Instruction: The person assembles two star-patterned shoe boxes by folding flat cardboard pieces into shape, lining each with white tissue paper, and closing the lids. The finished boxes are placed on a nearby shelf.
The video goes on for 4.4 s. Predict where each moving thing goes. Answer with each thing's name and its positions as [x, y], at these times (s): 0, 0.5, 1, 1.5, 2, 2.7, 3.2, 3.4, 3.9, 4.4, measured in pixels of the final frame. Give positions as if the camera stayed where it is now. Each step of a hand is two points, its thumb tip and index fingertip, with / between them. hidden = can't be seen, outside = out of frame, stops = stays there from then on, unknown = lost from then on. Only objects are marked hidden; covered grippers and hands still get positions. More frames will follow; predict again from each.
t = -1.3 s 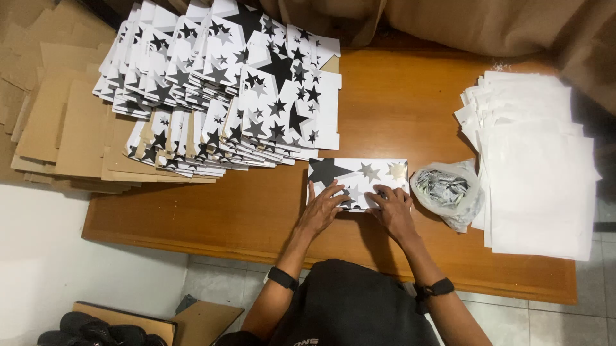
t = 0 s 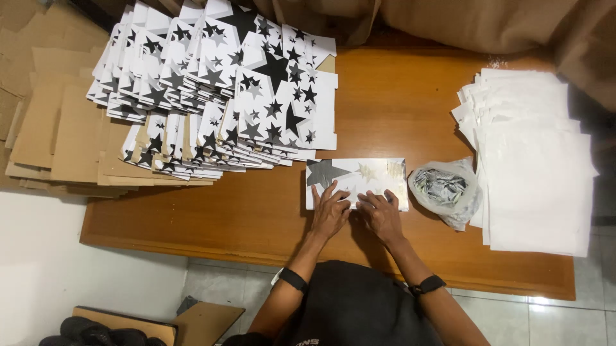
white star-patterned shoe box: [356, 184] [349, 184] [354, 180] [360, 209] [286, 341] outside outside hidden hidden hidden
left hand: [348, 211]/[347, 210] [356, 219]/[352, 219] [391, 211]/[375, 211] [399, 262]/[352, 246] outside outside unknown
right hand: [361, 211]/[358, 203] [397, 181]/[400, 166] [405, 175]/[406, 159] [411, 233]/[405, 201] outside/[352, 337] outside unknown

